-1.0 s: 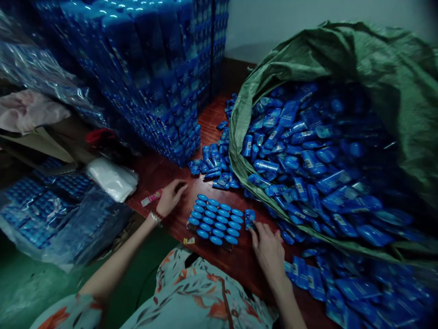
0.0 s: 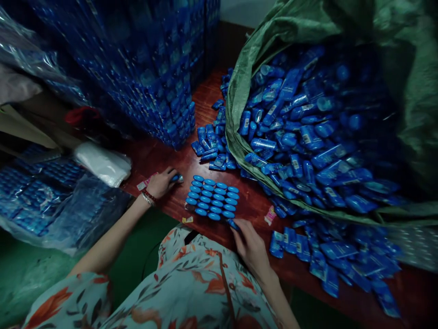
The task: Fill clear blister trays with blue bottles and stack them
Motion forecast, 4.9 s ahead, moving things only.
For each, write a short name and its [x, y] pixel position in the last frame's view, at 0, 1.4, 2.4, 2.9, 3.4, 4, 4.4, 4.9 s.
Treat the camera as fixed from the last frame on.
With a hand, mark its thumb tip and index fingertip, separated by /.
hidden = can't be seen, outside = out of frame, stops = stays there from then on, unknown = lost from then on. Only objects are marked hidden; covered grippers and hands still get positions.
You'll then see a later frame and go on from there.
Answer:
blister tray filled with blue bottles: [212, 199] [216, 202] [210, 170] [199, 97] outside outside outside outside
left hand: [178, 180]/[178, 174] [182, 217]/[192, 209] unknown

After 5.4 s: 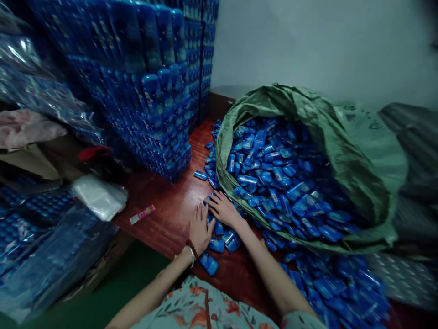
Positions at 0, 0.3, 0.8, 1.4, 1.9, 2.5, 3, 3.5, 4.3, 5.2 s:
small bunch of blue bottles: [219, 236] [224, 235] [224, 228] [230, 224] [226, 222] stops
clear blister tray: hidden hidden hidden hidden hidden [418, 275] outside [251, 226] [246, 231] [228, 234]
left hand: [214, 219]/[208, 204] [221, 249]/[217, 217] [228, 242]/[229, 219] [224, 237]/[230, 222] [221, 236]/[229, 222] [220, 234]/[231, 223] [234, 252]/[244, 240] [219, 223]/[234, 223] [214, 217]/[232, 219] [200, 223]/[216, 229]
right hand: [211, 208]/[204, 200] [235, 229]/[226, 215] [281, 261]/[277, 244] [391, 283]/[387, 287] [395, 283]/[385, 283] [432, 292]/[419, 288] outside [246, 261]/[241, 253] unknown

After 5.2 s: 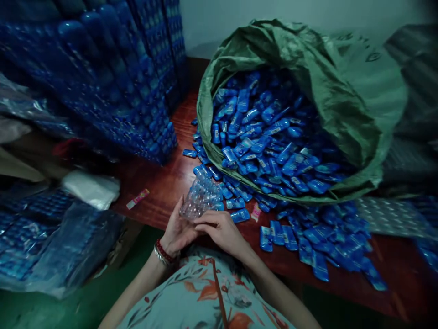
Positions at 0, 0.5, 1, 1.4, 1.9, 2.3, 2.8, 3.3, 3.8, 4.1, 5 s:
clear blister tray: [202, 199] [182, 193] [173, 187] [178, 179] [167, 207] [181, 211] [189, 216] stops
clear blister tray: hidden hidden hidden [169, 193] [136, 189] [135, 182] stops
small blue bottle: hidden hidden hidden hidden hidden hidden hidden [195, 190] [193, 188] [185, 186] [172, 189]
left hand: [186, 197]/[201, 200] [163, 201]/[197, 202] [177, 208]/[182, 207] [162, 204]/[160, 199] [135, 201]/[130, 203] [150, 203]/[140, 196] [200, 199]/[198, 181] [199, 193]/[189, 182] [197, 190]/[194, 183] [187, 185]/[186, 183] [169, 193]/[173, 185]
right hand: [196, 226]/[191, 226] [186, 219]/[180, 222] [182, 213]/[174, 214] [200, 196]/[199, 196] [189, 229]/[182, 231] [200, 239]/[195, 237] [214, 205]/[207, 198] [209, 189]/[205, 186] [209, 194]/[207, 183] [210, 193]/[210, 187] [206, 198]/[202, 188]

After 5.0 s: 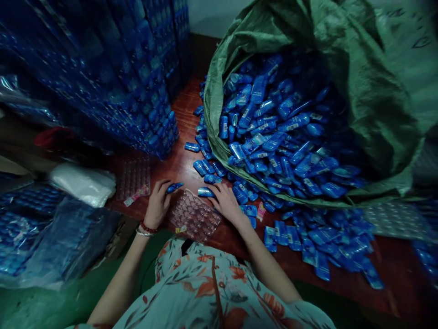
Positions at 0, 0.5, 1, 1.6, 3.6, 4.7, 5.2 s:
small blue bottle: [206, 193] [214, 208] [198, 198] hidden hidden hidden hidden
left hand: [171, 191]/[176, 183] [191, 202]/[199, 199] [184, 201]/[193, 198] [185, 197]/[194, 192] [325, 286]/[363, 286] [322, 286]/[350, 283] [325, 285]/[357, 283]
right hand: [211, 197]/[207, 186] [218, 210]/[216, 202] [208, 198]/[201, 197] [198, 192]/[196, 191] unknown

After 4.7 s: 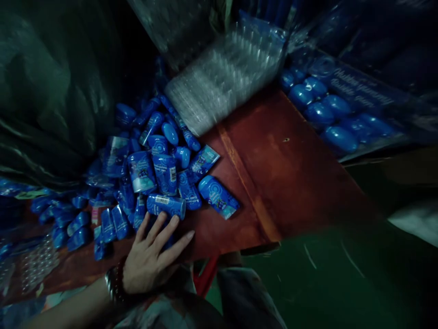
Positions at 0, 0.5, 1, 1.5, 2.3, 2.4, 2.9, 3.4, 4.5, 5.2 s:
clear blister tray: [40, 262] [40, 262] [40, 262] [40, 262] [40, 262] [40, 262] [40, 262] [40, 262] [6, 274] outside
clear blister tray: hidden hidden [289, 278] [158, 65] [163, 93] stops
heap of loose blue bottles: [154, 183] [154, 183] [154, 183] [154, 183] [160, 191] [154, 193] [100, 214] [85, 221] [89, 218] [70, 227]
left hand: [184, 255]/[193, 235] [182, 254]/[192, 232] [174, 282]/[178, 269] [29, 289]/[11, 279] [139, 286]/[108, 260] [135, 267]/[104, 241] [75, 267]/[50, 250] [58, 259]/[32, 233] [36, 281]/[20, 272] outside/[8, 275]

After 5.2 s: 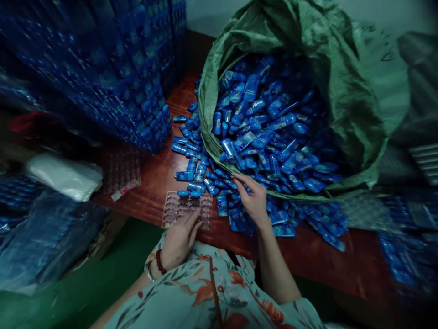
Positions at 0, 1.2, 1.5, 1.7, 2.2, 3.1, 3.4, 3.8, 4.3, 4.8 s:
clear blister tray: [187, 210] [194, 218] stops
small blue bottle: hidden [187, 174] [182, 176] [194, 191] [229, 216] [208, 180] hidden hidden hidden hidden
small blue bottle: hidden [218, 177] [212, 174] [210, 184] [247, 206] [243, 220] hidden hidden hidden hidden
small blue bottle: hidden hidden hidden hidden hidden hidden [209, 177] [170, 178] [179, 203] [182, 209]
small blue bottle: hidden hidden hidden hidden hidden hidden hidden [207, 183] [219, 178] [223, 210]
left hand: [199, 223]/[202, 208] [188, 180]/[185, 173] [184, 182]/[186, 170] [200, 199]/[201, 188] [226, 218]/[223, 192] [202, 174]/[202, 172] [211, 183]/[211, 176] [173, 177]/[170, 167] [181, 203]/[175, 198] [180, 212]/[185, 203]
right hand: [237, 182]/[230, 175] [217, 180]/[217, 176] [206, 174]/[205, 166] [204, 178]/[201, 180] [260, 186]/[251, 198] [251, 213]/[246, 213] [219, 181]/[218, 183] [214, 190]/[201, 187] [218, 184]/[217, 175] [226, 212]/[229, 203]

